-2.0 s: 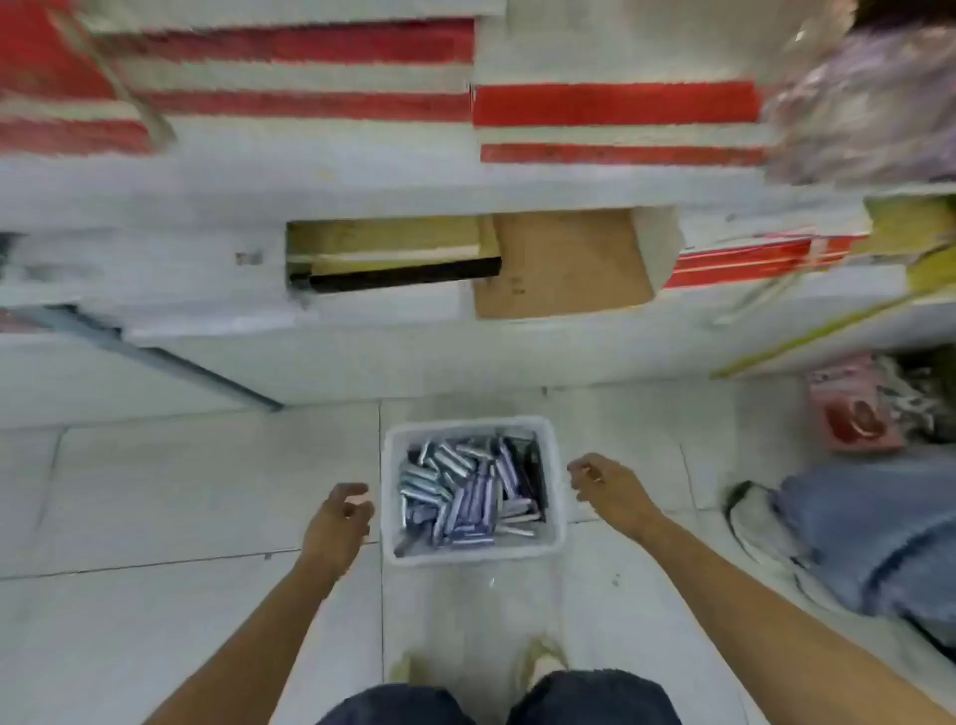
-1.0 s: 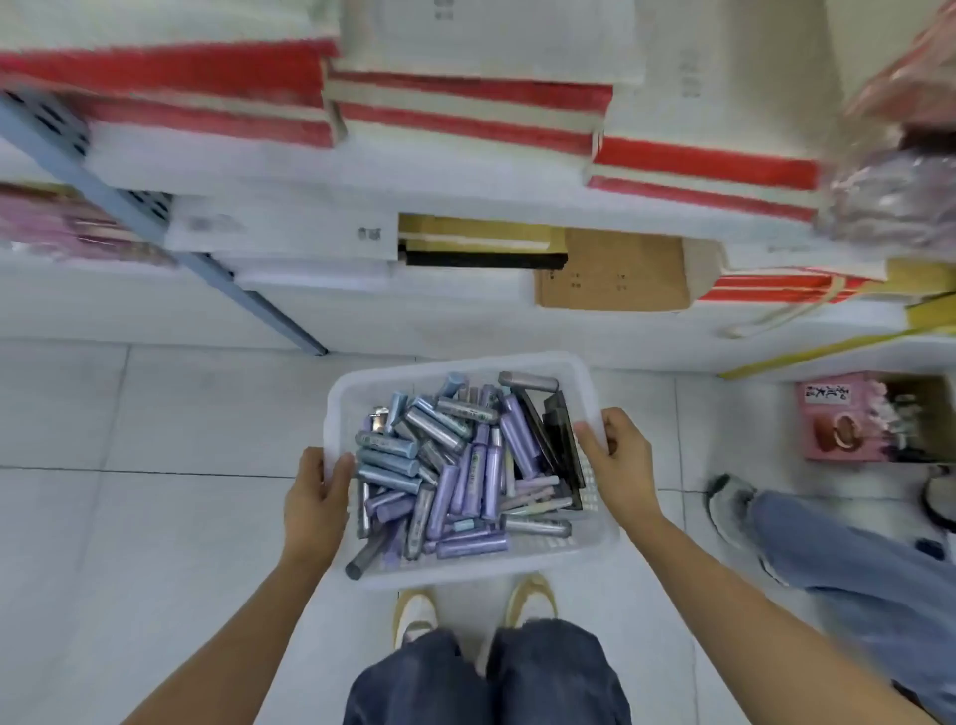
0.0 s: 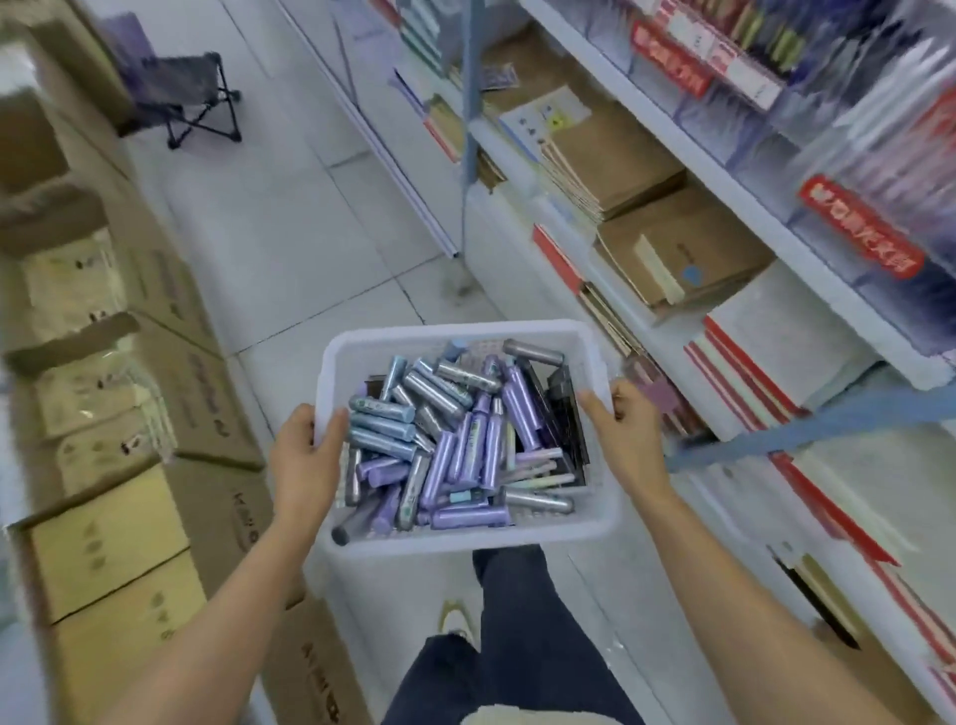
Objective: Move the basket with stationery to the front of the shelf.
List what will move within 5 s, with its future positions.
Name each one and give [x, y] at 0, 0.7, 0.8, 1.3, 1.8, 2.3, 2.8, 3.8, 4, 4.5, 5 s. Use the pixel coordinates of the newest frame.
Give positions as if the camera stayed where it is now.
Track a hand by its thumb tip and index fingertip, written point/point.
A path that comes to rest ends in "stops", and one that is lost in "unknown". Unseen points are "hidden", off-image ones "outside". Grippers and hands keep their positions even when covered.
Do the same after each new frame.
white plastic basket of stationery: [466, 437] [269, 142] [253, 103] outside outside outside outside outside outside outside outside
left hand: [341, 407]/[331, 436] [151, 129]/[157, 158] [138, 91]/[144, 124] outside outside outside outside outside outside outside outside
right hand: [581, 391]/[605, 419] [347, 91]/[365, 103] [328, 55]/[344, 63] outside outside outside outside outside outside outside outside

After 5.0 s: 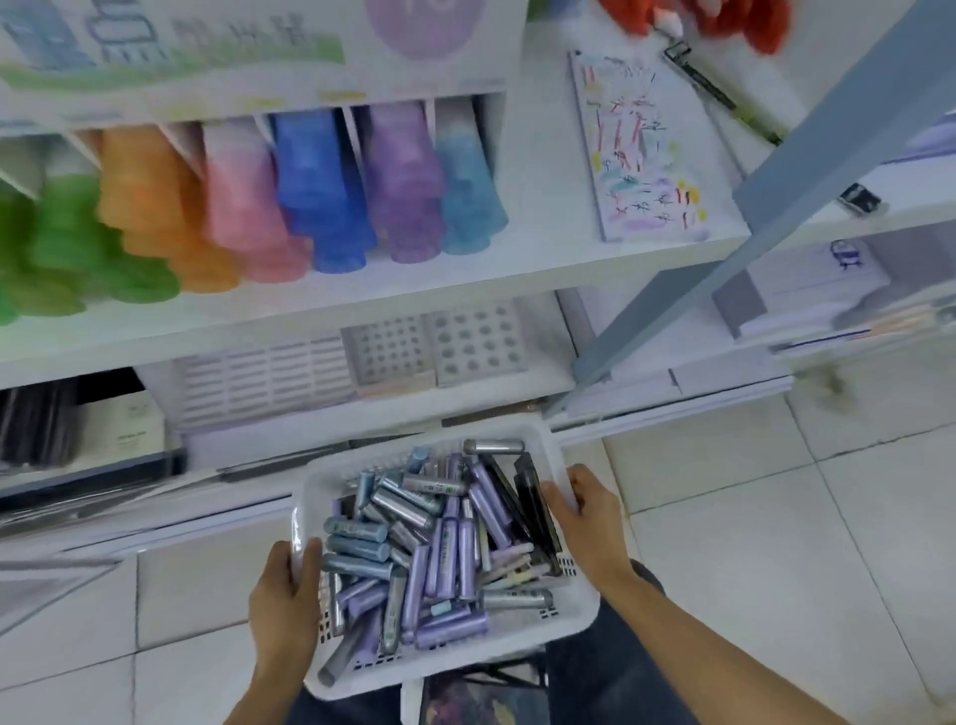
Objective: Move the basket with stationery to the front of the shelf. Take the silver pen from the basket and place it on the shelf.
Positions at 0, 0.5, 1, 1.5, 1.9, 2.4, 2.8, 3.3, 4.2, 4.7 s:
white plastic basket of stationery: [441, 553] [442, 531] [445, 522] stops
purple pencil lead tube: hidden hidden hidden hidden hidden hidden hidden [466, 499] [447, 471] [448, 452]
left hand: [312, 541]/[302, 582] [366, 527]/[361, 546] [383, 519]/[379, 535] [399, 517]/[388, 511] [439, 525]/[430, 519] [428, 505]/[433, 509] [430, 505]/[443, 507] [439, 514]/[440, 526] [431, 489]/[435, 497] [441, 488]/[430, 474]
right hand: [547, 482]/[556, 498] [501, 488]/[508, 498] [495, 488]/[502, 499] [481, 479]/[491, 470] [435, 523]/[450, 498] [434, 524]/[437, 505] [438, 515]/[436, 507] [456, 492]/[456, 483] [433, 482]/[432, 481] [448, 462]/[432, 444]

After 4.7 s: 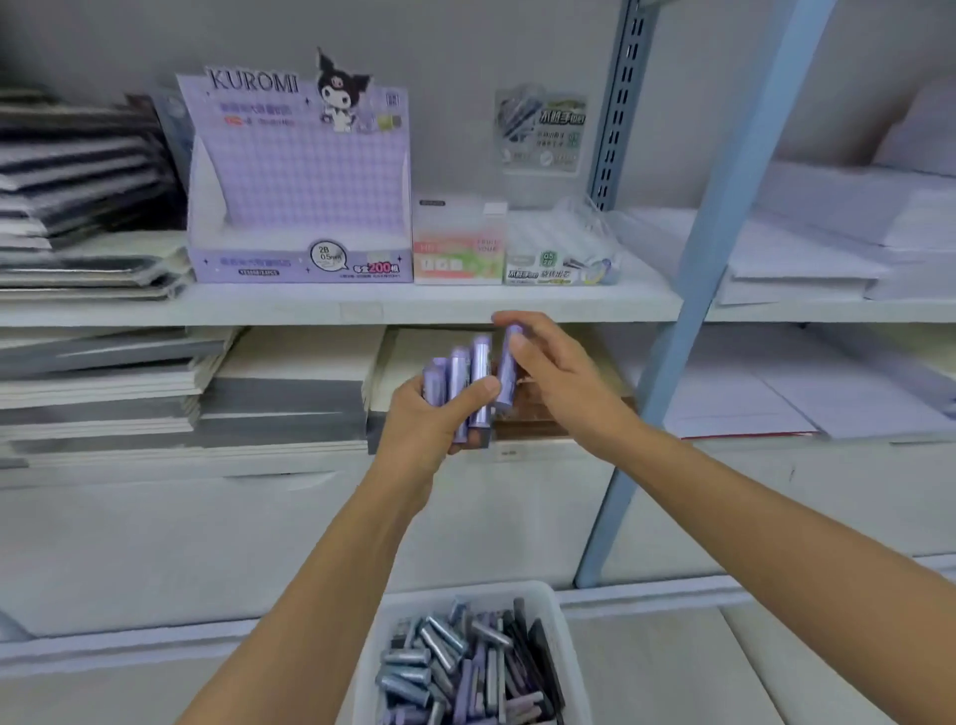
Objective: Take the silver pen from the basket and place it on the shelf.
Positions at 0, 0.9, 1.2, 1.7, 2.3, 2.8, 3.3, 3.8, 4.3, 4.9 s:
purple pencil lead tube: [509, 366] [550, 155] [525, 175] [510, 185] [508, 186] [511, 166] stops
purple pencil lead tube: [481, 380] [471, 136] [461, 108] [459, 109] [462, 115] [490, 130] [516, 101] [518, 181] [513, 195] [517, 167]
purple pencil lead tube: [459, 392] [452, 135] [443, 100] [440, 102] [444, 108] [472, 112] [469, 124] [459, 128] [467, 118] [490, 133]
purple pencil lead tube: [439, 381] [430, 133] [420, 104] [418, 104] [422, 108] [452, 120] [445, 133] [431, 137] [431, 131] [457, 139]
purple pencil lead tube: [432, 393] [424, 148] [414, 121] [411, 119] [415, 124] [440, 134] [433, 144] [420, 150] [417, 143] [441, 150]
left hand: [498, 380]/[482, 378] [476, 121]/[473, 142] [470, 89]/[469, 112] [466, 93]/[465, 118] [468, 98]/[465, 116] [505, 111]/[491, 128] [496, 122]/[477, 136] [480, 139]/[468, 146] [482, 127]/[464, 135] [505, 135]/[491, 141]
right hand: [512, 336]/[492, 322] [554, 136]/[553, 119] [531, 165]/[528, 137] [515, 178]/[514, 163] [508, 182]/[508, 166] [507, 82]/[495, 82] [520, 88]/[509, 74] [524, 179]/[527, 152] [513, 186]/[517, 177] [488, 121]/[494, 126]

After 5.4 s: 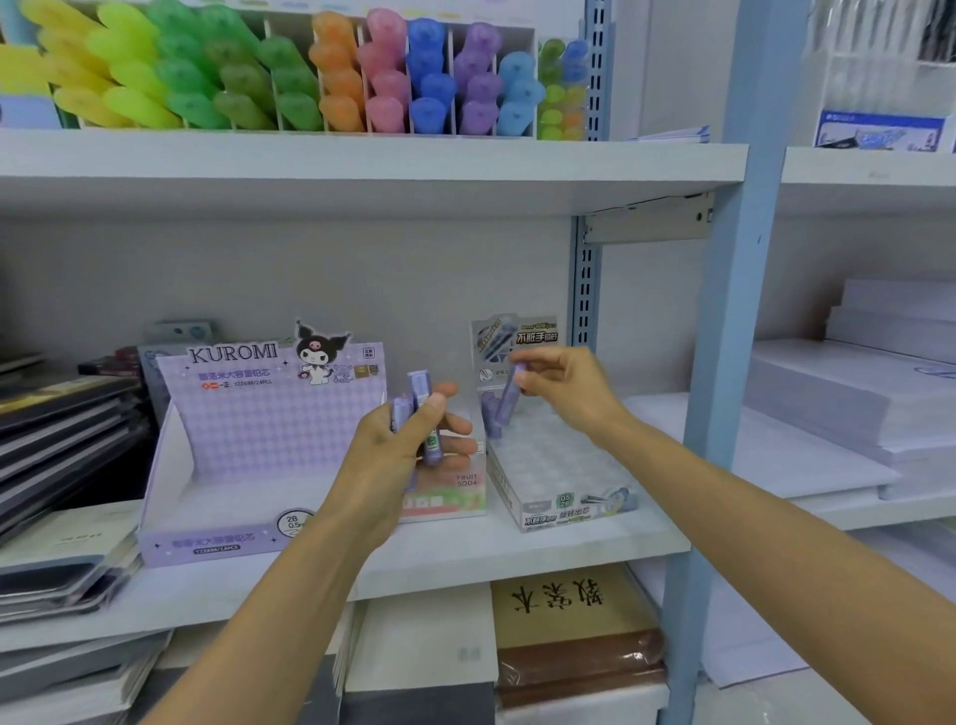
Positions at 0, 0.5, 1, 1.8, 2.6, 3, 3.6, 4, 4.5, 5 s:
purple pencil lead tube: [509, 393] [500, 419] stops
purple pencil lead tube: [426, 416] [439, 419] [457, 424] [480, 426] [511, 414] [508, 427] [504, 431] stops
purple pencil lead tube: [402, 423] [408, 425] [422, 428] [417, 431] [446, 440] [447, 446] [485, 446] [531, 420] [503, 436] [502, 443]
left hand: [438, 394]/[454, 387] [455, 399]/[452, 399] [474, 424]/[463, 404] [473, 406]/[473, 397] [455, 403]/[474, 391] [466, 436]/[470, 401] [504, 447]/[487, 419] [550, 534]/[557, 496] [518, 544]/[533, 493] [522, 546]/[530, 493]
right hand: [516, 379]/[511, 355] [498, 406]/[492, 384] [502, 366]/[496, 374] [488, 423]/[494, 418] [519, 395]/[512, 385] [509, 407]/[506, 393] [485, 413]/[470, 406] [546, 393]/[537, 385] [502, 409]/[494, 401] [507, 436]/[500, 419]

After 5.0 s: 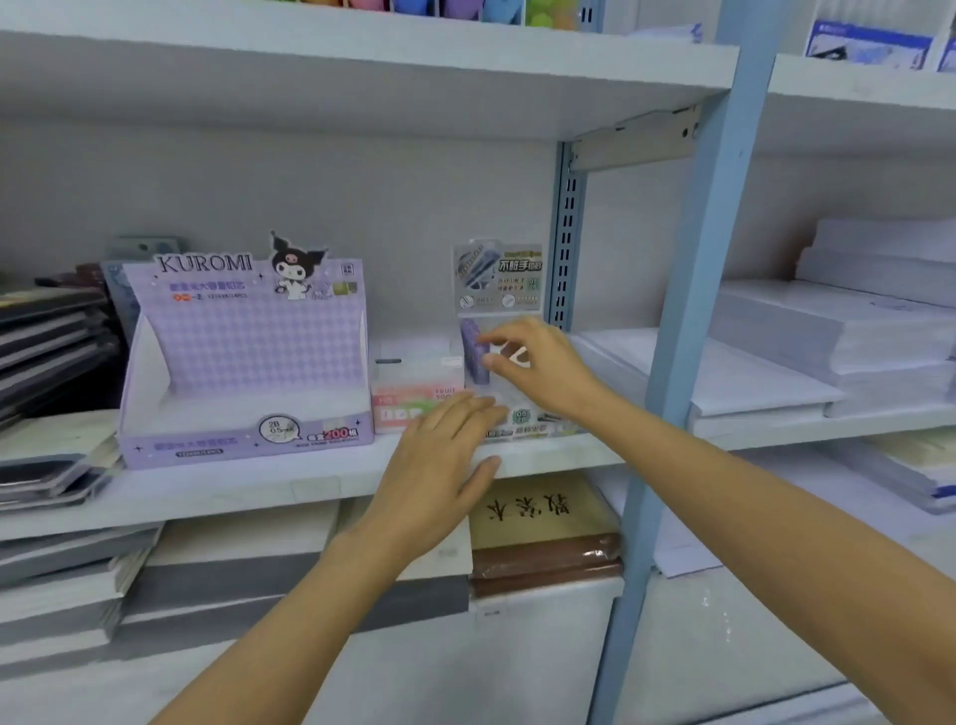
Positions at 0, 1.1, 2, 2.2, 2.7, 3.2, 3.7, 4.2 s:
silver-blue pencil lead tube: hidden hidden hidden hidden hidden outside outside [445, 653]
silver-blue pencil lead tube: hidden hidden hidden hidden hidden hidden outside [419, 716]
purple pencil lead tube: hidden hidden outside outside outside outside outside [366, 702]
left hand: [498, 451]/[507, 404] outside outside outside outside outside outside [418, 687]/[420, 693]
right hand: [486, 355]/[480, 340] outside outside outside outside outside outside [425, 680]/[424, 665]

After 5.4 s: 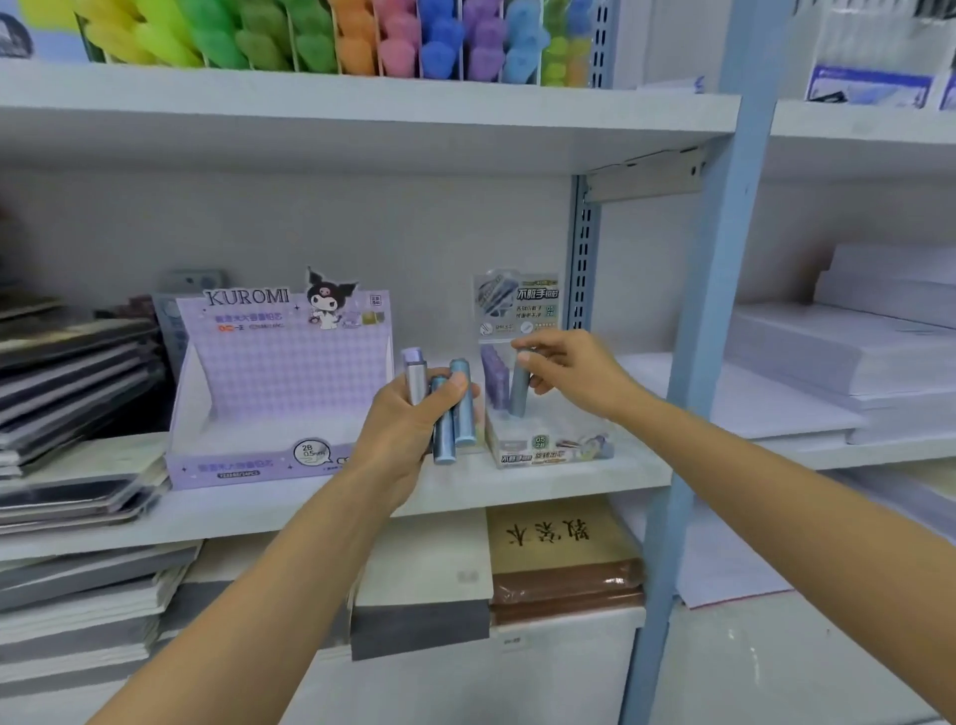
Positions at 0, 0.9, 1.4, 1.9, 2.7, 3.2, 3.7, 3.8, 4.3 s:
silver-blue pencil lead tube: [520, 383] [511, 354] [509, 363] [508, 361] [507, 359] [507, 359] [507, 359] [507, 359] hidden
silver-blue pencil lead tube: [463, 401] [453, 363] [462, 366] [499, 389] [517, 355] [512, 365] stops
purple pencil lead tube: [412, 371] [409, 339] [420, 341] [458, 346] [441, 364] [441, 363] [456, 370] [467, 374] [495, 345]
bunch of silver and blue lead tubes: [436, 417] [430, 378] [438, 381] [470, 394] [450, 399] [447, 400] [456, 407] [463, 410] [455, 411]
left hand: [463, 375]/[462, 372] [454, 343]/[452, 342] [465, 348]/[460, 344] [505, 363]/[496, 353] [467, 364]/[478, 368] [464, 365]/[477, 367] [479, 374]/[490, 375] stops
right hand: [522, 357]/[515, 345] [508, 337]/[505, 329] [505, 352]/[505, 347] [485, 347]/[490, 361] [506, 334]/[518, 335] [504, 344]/[512, 337] [511, 337]/[508, 332] [503, 319]/[493, 321] [528, 335]/[524, 323]

